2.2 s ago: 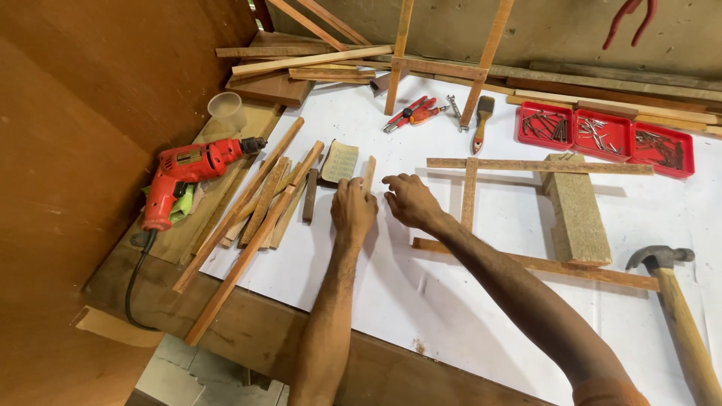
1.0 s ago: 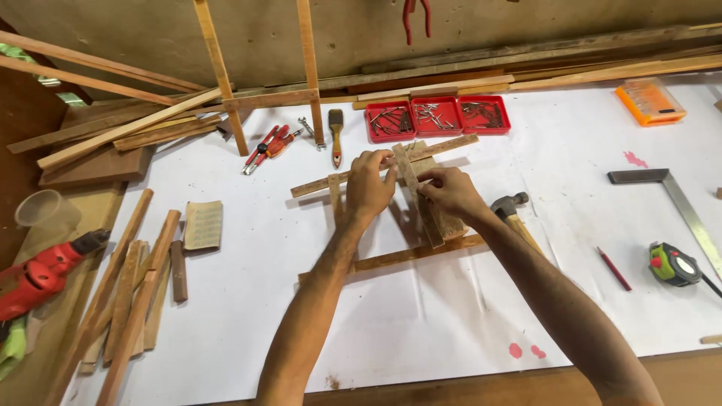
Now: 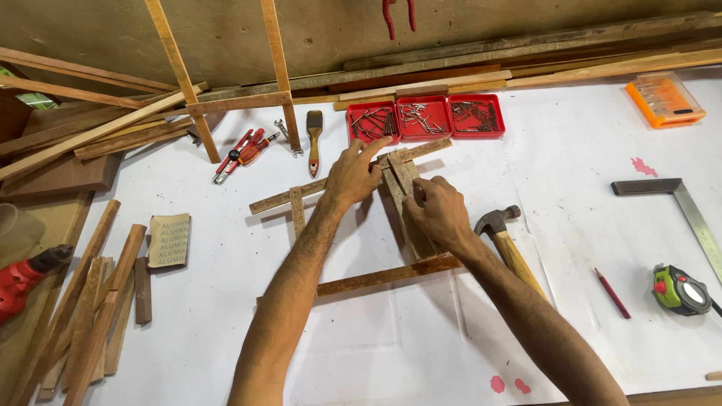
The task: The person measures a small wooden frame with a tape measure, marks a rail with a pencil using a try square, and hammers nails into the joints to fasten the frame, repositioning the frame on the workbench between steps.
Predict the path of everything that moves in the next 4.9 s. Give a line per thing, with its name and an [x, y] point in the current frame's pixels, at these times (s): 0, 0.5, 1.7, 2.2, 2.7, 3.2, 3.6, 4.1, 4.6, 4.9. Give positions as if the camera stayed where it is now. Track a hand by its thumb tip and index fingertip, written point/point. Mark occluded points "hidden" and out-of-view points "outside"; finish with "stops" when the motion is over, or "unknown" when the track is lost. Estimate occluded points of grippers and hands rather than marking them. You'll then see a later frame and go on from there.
left hand: [376, 167]/[389, 141] [397, 156]/[393, 152] stops

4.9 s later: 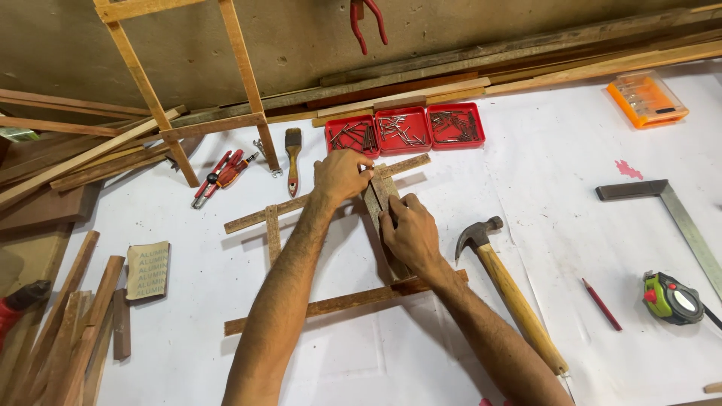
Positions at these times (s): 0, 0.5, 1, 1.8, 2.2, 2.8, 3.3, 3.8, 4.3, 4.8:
short wooden slat: [393, 214] [395, 216] [398, 228] stops
left hand: [373, 175]/[371, 168] [378, 177]/[375, 165] [384, 197]/[377, 186] [415, 179]/[409, 173] [450, 134]/[447, 130] [446, 122]/[447, 121] [444, 127]/[441, 117] stops
right hand: [383, 214]/[390, 202] [381, 216]/[388, 202] [381, 217]/[395, 198] [414, 197]/[421, 189] [463, 141]/[464, 133] [476, 142]/[478, 142] [463, 128]/[454, 118] [465, 129]/[463, 124] stops

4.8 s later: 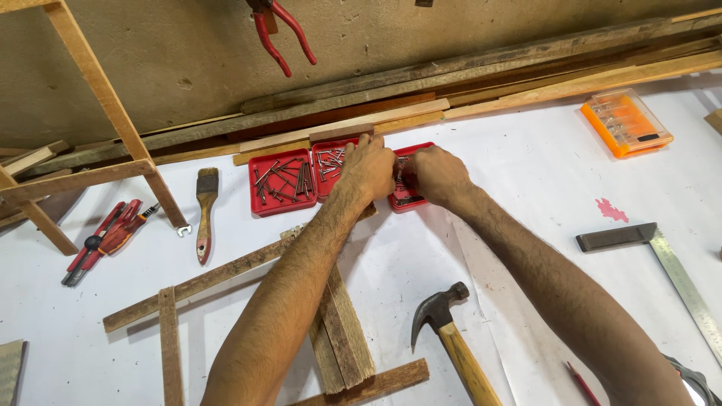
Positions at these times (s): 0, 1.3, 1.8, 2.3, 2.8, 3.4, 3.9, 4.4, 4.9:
claw hammer with wooden handle: [467, 363] [467, 363] [467, 363] [467, 363] [467, 363] [467, 363] [467, 363] [468, 374] [432, 339]
red tray of dark nails: [414, 177] [417, 175] [419, 174] [416, 176] [406, 161] [395, 172] stops
small metal nail: hidden hidden hidden hidden hidden [397, 245] [387, 388] [342, 404] [268, 300]
left hand: [388, 186]/[388, 173] [391, 187]/[387, 173] [394, 187]/[397, 180] [390, 184]/[393, 180] [383, 181]/[390, 178] [390, 252]/[393, 238] outside/[381, 385] outside/[352, 399] [271, 305]/[268, 298]
right hand: [415, 180]/[408, 177] [400, 180]/[416, 187] [418, 175]/[414, 168] [423, 214]/[421, 197] [411, 190]/[414, 188] [406, 246]/[396, 245] [390, 393]/[389, 389] [438, 399]/[461, 381] [384, 342]/[404, 333]

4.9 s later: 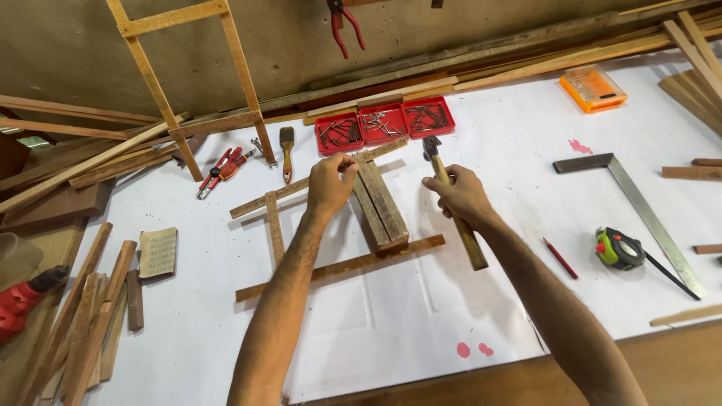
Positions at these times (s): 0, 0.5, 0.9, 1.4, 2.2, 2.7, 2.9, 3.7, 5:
short wooden slat: [381, 200] [375, 201] [372, 203] [371, 203] [368, 206] [370, 206] stops
partly built wooden frame: [329, 222] [323, 226] [319, 229] [321, 227] [319, 229] stops
claw hammer with wooden handle: [453, 205] [411, 189] [403, 187] [388, 189] [384, 190] [387, 189] [387, 189] [388, 189] [394, 177]
left hand: [356, 166]/[353, 165] [356, 157]/[352, 154] [356, 158]/[352, 154] [351, 157]/[347, 151] [347, 160]/[344, 157] stops
right hand: [425, 181]/[436, 184] [390, 157]/[403, 155] [375, 162]/[394, 155] [361, 164]/[373, 153] [357, 166]/[367, 152] [360, 167]/[368, 154] [359, 167]/[368, 154] [359, 168]/[369, 155] [358, 150]/[360, 147]

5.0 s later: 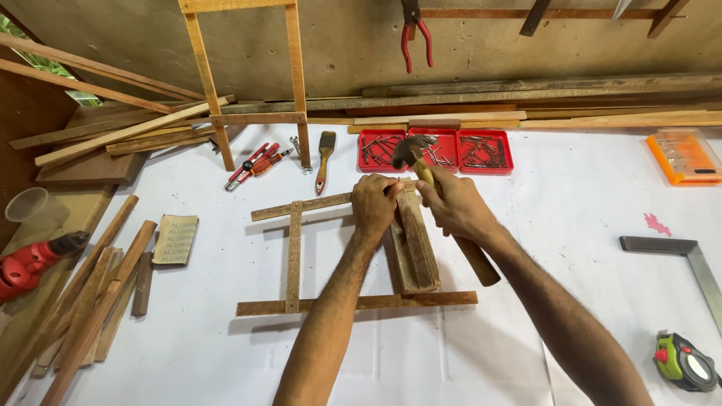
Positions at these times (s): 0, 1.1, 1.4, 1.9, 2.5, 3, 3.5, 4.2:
claw hammer with wooden handle: [446, 211] [446, 221] [445, 219] [445, 216] [443, 223] [442, 220] [443, 226] [442, 226]
right hand: [419, 183]/[420, 178] [412, 189]/[423, 196] [412, 189]/[422, 201] [415, 182]/[420, 188] [411, 191]/[421, 202] [414, 186]/[419, 192] [414, 194]/[422, 205] [415, 194]/[425, 204]

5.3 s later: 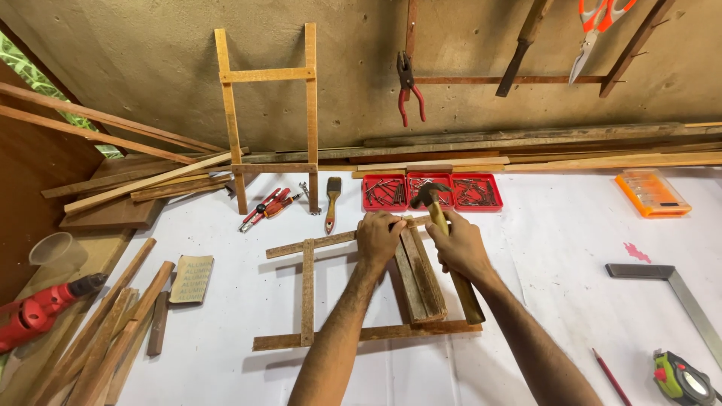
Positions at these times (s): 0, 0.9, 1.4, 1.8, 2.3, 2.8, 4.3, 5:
claw hammer with wooden handle: [450, 254] [452, 276] [445, 273] [450, 248] [446, 248] [445, 247] [457, 261] [464, 271]
left hand: [404, 222]/[399, 221] [404, 230]/[393, 227] [404, 231]/[394, 221] [404, 228]/[395, 224] [403, 227]/[392, 228] [403, 225]/[392, 228] [399, 231]/[382, 218] [409, 236]/[386, 213]
right hand: [429, 224]/[435, 222] [432, 252]/[441, 244] [426, 249]/[432, 238] [420, 224]/[423, 224] [415, 226]/[425, 232] [418, 227]/[425, 234] [433, 237]/[443, 229] [441, 248]/[452, 242]

